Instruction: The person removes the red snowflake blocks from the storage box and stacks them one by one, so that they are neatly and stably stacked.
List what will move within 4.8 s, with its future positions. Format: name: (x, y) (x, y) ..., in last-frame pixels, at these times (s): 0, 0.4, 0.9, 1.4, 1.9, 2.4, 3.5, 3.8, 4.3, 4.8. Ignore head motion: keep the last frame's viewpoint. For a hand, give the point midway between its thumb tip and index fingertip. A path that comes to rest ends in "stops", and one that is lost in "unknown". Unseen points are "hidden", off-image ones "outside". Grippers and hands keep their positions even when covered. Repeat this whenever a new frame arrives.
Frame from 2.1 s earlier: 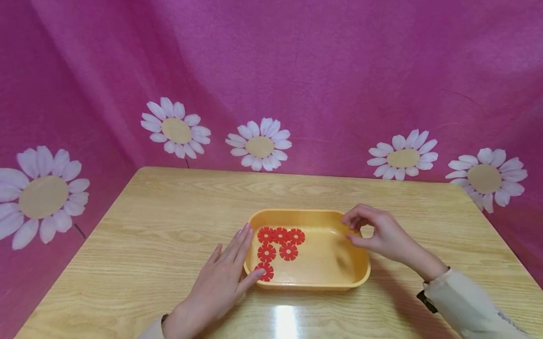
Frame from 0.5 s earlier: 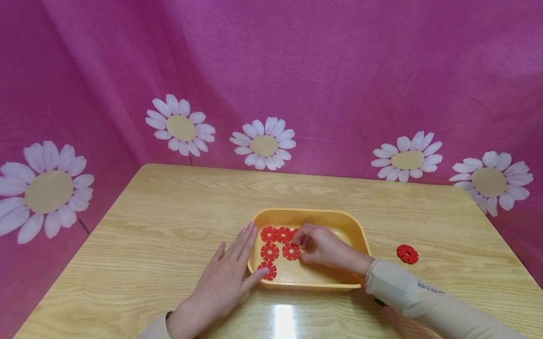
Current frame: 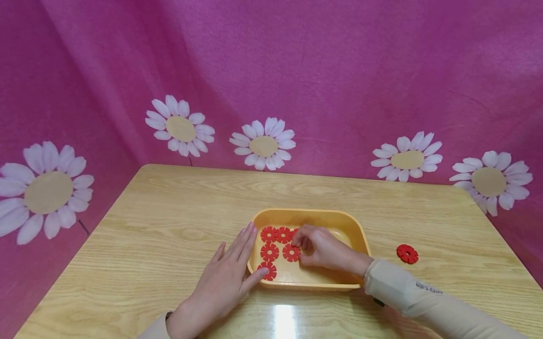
red snowflake block: (291, 252) (292, 253) (293, 253) (302, 248) (326, 237) (358, 231) (407, 250) stops
right hand: (299, 248) (300, 249) (300, 249) (310, 243) (334, 234) (363, 230) (410, 248) (411, 251) (411, 252) (408, 246)

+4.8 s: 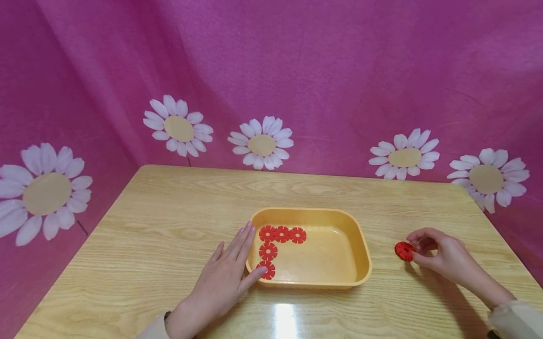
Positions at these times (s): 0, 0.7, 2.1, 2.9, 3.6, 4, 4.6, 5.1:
red snowflake block: (298, 235) (298, 235) (298, 235) (298, 235) (300, 238) (301, 239) (323, 231) (357, 229)
right hand: (406, 243) (361, 223) (305, 232) (301, 234) (302, 235) (306, 235) (330, 230) (362, 228)

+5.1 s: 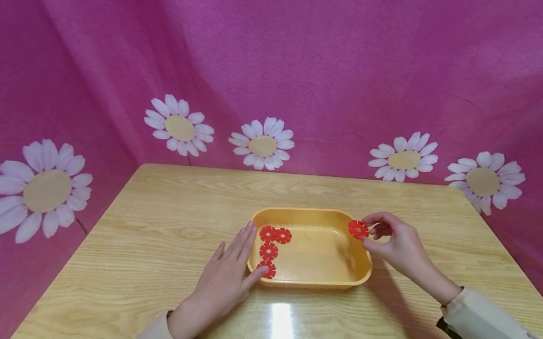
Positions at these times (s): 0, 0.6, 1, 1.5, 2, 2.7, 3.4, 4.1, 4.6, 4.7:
red snowflake block: (358, 229) (400, 240) (405, 248) stops
right hand: (362, 229) (400, 239) (407, 247) (405, 248) (406, 249) (382, 230) (328, 219) (297, 227) (291, 234) (291, 235)

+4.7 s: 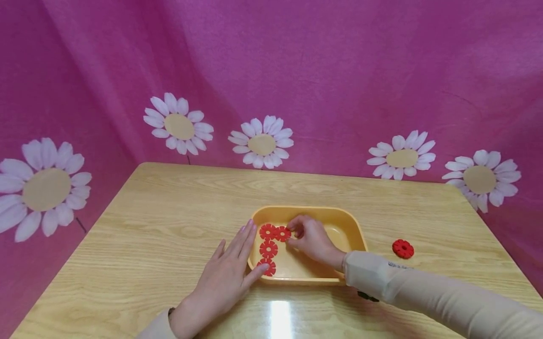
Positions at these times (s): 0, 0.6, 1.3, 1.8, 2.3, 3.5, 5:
red snowflake block: (283, 234) (282, 234) (282, 235) (283, 236) (289, 235) (331, 224) (404, 244)
right hand: (290, 233) (290, 233) (290, 235) (290, 236) (295, 234) (339, 224) (408, 243)

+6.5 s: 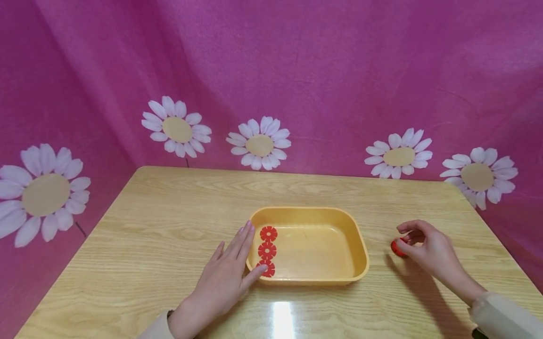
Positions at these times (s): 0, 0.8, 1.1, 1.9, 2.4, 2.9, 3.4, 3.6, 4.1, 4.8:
red snowflake block: (267, 250) (267, 250) (267, 250) (267, 250) (266, 250) (266, 251) (267, 250) (268, 249) (278, 248) (308, 234)
right hand: (394, 232) (320, 228) (298, 235) (278, 245) (275, 247) (274, 248) (276, 247) (277, 246) (288, 244) (319, 234)

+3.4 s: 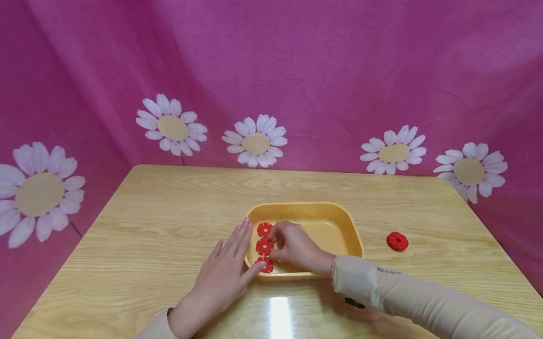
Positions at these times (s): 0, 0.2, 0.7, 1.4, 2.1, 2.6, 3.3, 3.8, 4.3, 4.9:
red snowflake block: (265, 247) (265, 246) (276, 244) (305, 230) (341, 219) (378, 219) (397, 237) stops
right hand: (274, 244) (274, 243) (285, 241) (316, 230) (349, 220) (384, 221) (403, 236) (403, 240) (404, 236) (374, 222)

